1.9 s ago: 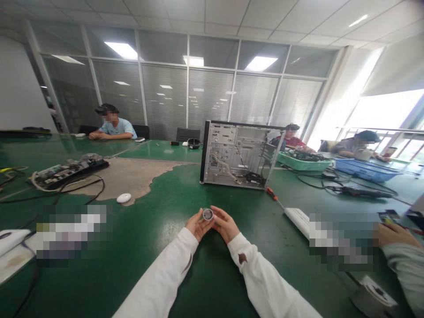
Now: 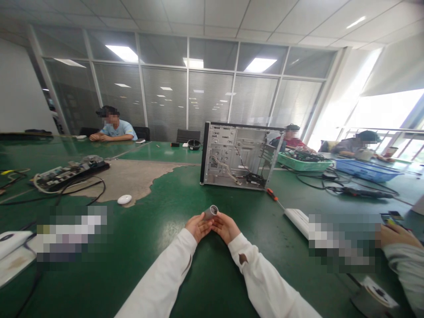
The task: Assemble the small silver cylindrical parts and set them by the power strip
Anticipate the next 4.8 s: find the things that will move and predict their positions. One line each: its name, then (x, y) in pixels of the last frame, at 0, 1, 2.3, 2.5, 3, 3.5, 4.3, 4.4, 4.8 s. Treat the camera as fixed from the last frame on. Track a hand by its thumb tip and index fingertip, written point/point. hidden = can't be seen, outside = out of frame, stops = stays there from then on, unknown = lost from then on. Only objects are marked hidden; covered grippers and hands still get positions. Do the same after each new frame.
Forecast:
silver metal cylinder: (211, 213) (203, 217) (208, 220) (207, 219) (203, 221) (207, 221) (210, 222) (208, 221) (200, 216)
left hand: (204, 212)/(205, 216) (210, 223)/(203, 212) (210, 227)/(209, 213) (210, 228)/(208, 213) (207, 227)/(209, 216) (212, 231)/(212, 217) (211, 232)/(211, 220) (210, 231)/(210, 219) (203, 225)/(202, 214)
right hand: (218, 213)/(215, 214) (211, 222)/(211, 212) (214, 223)/(212, 214) (213, 225)/(211, 214) (213, 227)/(210, 214) (212, 222)/(210, 217) (216, 216)/(215, 214) (217, 216)/(217, 214) (218, 221)/(217, 219)

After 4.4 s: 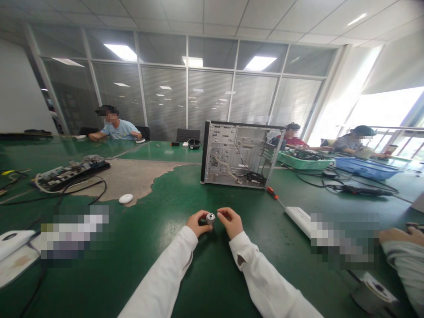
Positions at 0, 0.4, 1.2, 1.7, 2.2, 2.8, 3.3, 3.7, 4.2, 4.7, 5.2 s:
silver metal cylinder: (209, 219) (201, 215) (199, 214) (199, 217) (199, 217) (200, 215) (209, 230) (263, 267) outside (378, 299) (378, 299)
left hand: (211, 229)/(211, 217) (204, 223)/(203, 213) (203, 222)/(201, 210) (155, 205)/(158, 203) (168, 204)/(169, 200) (201, 224)/(201, 212) (211, 242)/(208, 231) (216, 252)/(218, 243) (214, 244)/(217, 241) (214, 241)/(216, 240) (212, 237)/(215, 237)
right hand: (219, 214)/(218, 213) (219, 219)/(218, 217) (228, 213)/(228, 210) (247, 208)/(248, 207) (241, 205)/(242, 204) (219, 225)/(215, 215) (214, 240)/(210, 221) (262, 279)/(260, 258) outside/(402, 314) (316, 280)/(316, 262) (220, 224)/(213, 223)

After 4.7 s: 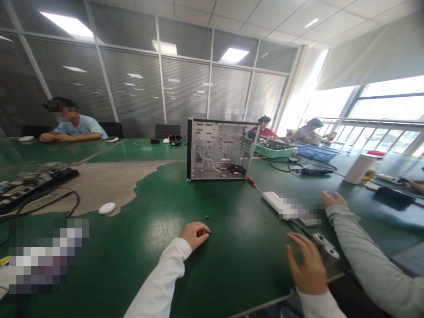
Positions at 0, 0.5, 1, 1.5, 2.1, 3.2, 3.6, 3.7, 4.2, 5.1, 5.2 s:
silver metal cylinder: (318, 242) (318, 242) (318, 242) (318, 242) (316, 244) (196, 218) (195, 211) stops
left hand: (207, 236)/(209, 234) (205, 232)/(207, 231) (205, 231)/(208, 231) (205, 232)/(208, 231) (205, 233)/(208, 232) (198, 226)/(196, 213) (196, 219)/(192, 200) (196, 217)/(193, 199) (199, 215)/(200, 205) (191, 207)/(189, 204) (192, 207)/(190, 205)
right hand: (288, 248)/(287, 236) (211, 219)/(204, 219) (311, 241)/(311, 232) (331, 250)/(330, 243) (320, 241)/(322, 231) (195, 221)/(191, 207) (201, 220)/(201, 206) (202, 219)/(201, 205) (203, 218)/(202, 206) (199, 221)/(198, 209) (199, 220)/(198, 209)

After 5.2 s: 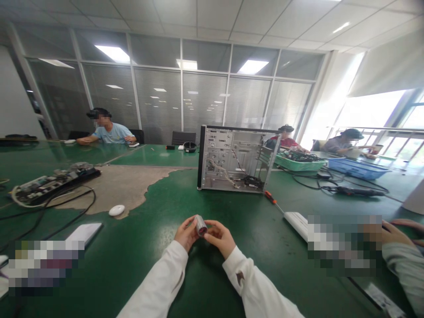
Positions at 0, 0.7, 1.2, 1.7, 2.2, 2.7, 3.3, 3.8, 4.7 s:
silver metal cylinder: (200, 225) (202, 228) (203, 228) (201, 230) (203, 234) (201, 233) (204, 231) (204, 230) (203, 226)
left hand: (198, 221)/(197, 217) (199, 221)/(200, 225) (200, 221)/(201, 224) (201, 225)/(204, 223) (203, 225)/(209, 227) (200, 226)/(209, 224) (206, 228)/(207, 227) (203, 226)/(207, 225) (206, 234)/(203, 221)
right hand: (205, 237)/(205, 223) (208, 234)/(206, 222) (209, 231)/(207, 224) (206, 236)/(207, 222) (205, 240)/(208, 220) (204, 245)/(208, 218) (208, 245)/(209, 218) (206, 245)/(208, 218) (214, 242)/(207, 220)

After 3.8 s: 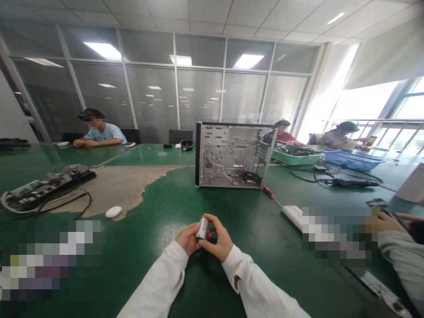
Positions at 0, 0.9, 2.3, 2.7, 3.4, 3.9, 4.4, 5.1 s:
left hand: (201, 224)/(205, 223) (204, 232)/(201, 219) (206, 233)/(201, 221) (206, 234)/(201, 221) (205, 234)/(202, 221) (207, 236)/(206, 223) (208, 238)/(206, 225) (209, 239)/(210, 227)
right hand: (204, 243)/(205, 216) (212, 240)/(204, 218) (217, 241)/(208, 241) (219, 244)/(206, 240) (219, 243)/(208, 237) (218, 234)/(210, 226) (218, 230)/(211, 220) (213, 229)/(209, 229)

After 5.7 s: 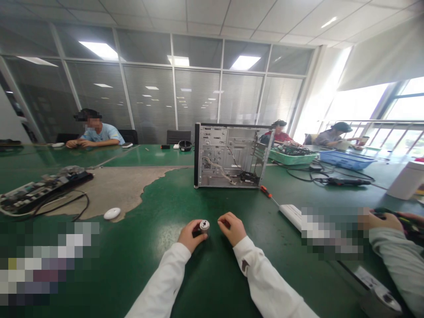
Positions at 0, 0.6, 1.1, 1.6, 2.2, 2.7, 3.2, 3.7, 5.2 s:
silver metal cylinder: (203, 227) (198, 224) (199, 224) (199, 225) (208, 233) (278, 259) outside (384, 307) (379, 297)
right hand: (221, 223)/(219, 224) (226, 224)/(223, 222) (232, 219)/(228, 217) (227, 223)/(221, 219) (207, 241)/(208, 227) (281, 270)/(282, 253) outside (377, 303)/(393, 291) (319, 265)/(319, 255)

